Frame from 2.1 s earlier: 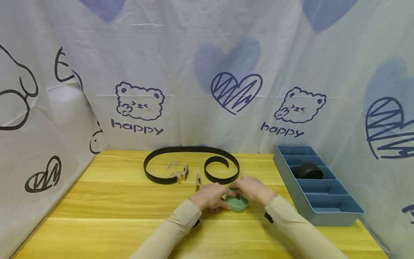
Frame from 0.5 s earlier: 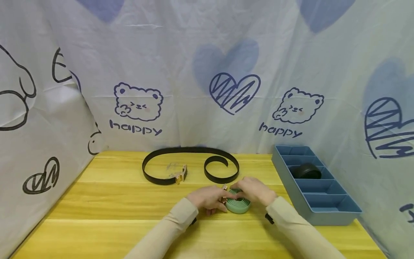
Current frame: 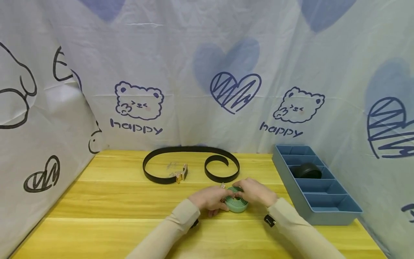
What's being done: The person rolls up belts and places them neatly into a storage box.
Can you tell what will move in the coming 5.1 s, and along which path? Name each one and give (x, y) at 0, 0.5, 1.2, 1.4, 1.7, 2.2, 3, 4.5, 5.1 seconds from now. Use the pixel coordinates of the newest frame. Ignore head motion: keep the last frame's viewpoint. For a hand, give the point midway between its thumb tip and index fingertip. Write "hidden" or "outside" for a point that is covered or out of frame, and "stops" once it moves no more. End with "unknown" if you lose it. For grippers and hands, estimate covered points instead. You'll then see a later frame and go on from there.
green belt with gold buckle: (236, 202) (237, 203) (239, 204) (240, 205) (240, 204) (238, 196) (244, 172) (313, 172) (307, 177)
left hand: (230, 200) (229, 200) (230, 201) (230, 200) (231, 201) (231, 198) (238, 176) (279, 200) (298, 212)
right hand: (231, 188) (229, 190) (228, 190) (228, 191) (229, 189) (234, 189) (243, 169) (316, 163) (311, 171)

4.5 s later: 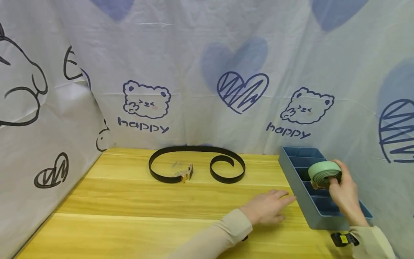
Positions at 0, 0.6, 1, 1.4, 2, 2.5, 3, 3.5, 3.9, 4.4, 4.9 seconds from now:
green belt with gold buckle: (324, 174) (317, 179) (314, 181) (316, 181) (319, 183) (321, 184) (334, 185) stops
left hand: (286, 202) (306, 215) (311, 215) (313, 217) (313, 217) (312, 217) (286, 217) (243, 199) (226, 188) (214, 183) (213, 196)
right hand: (325, 165) (319, 173) (316, 175) (318, 176) (320, 178) (319, 176) (299, 176) (248, 176) (223, 174) (222, 192) (221, 185)

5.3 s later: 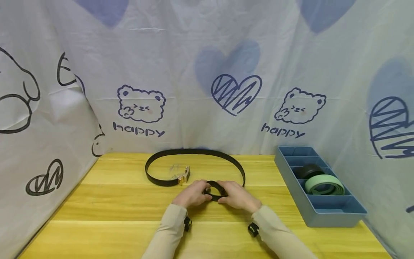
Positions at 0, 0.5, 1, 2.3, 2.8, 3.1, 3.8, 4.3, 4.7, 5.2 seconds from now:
left hand: (210, 192) (212, 183) (210, 184) (211, 192) (211, 196) (213, 194) (217, 196) stops

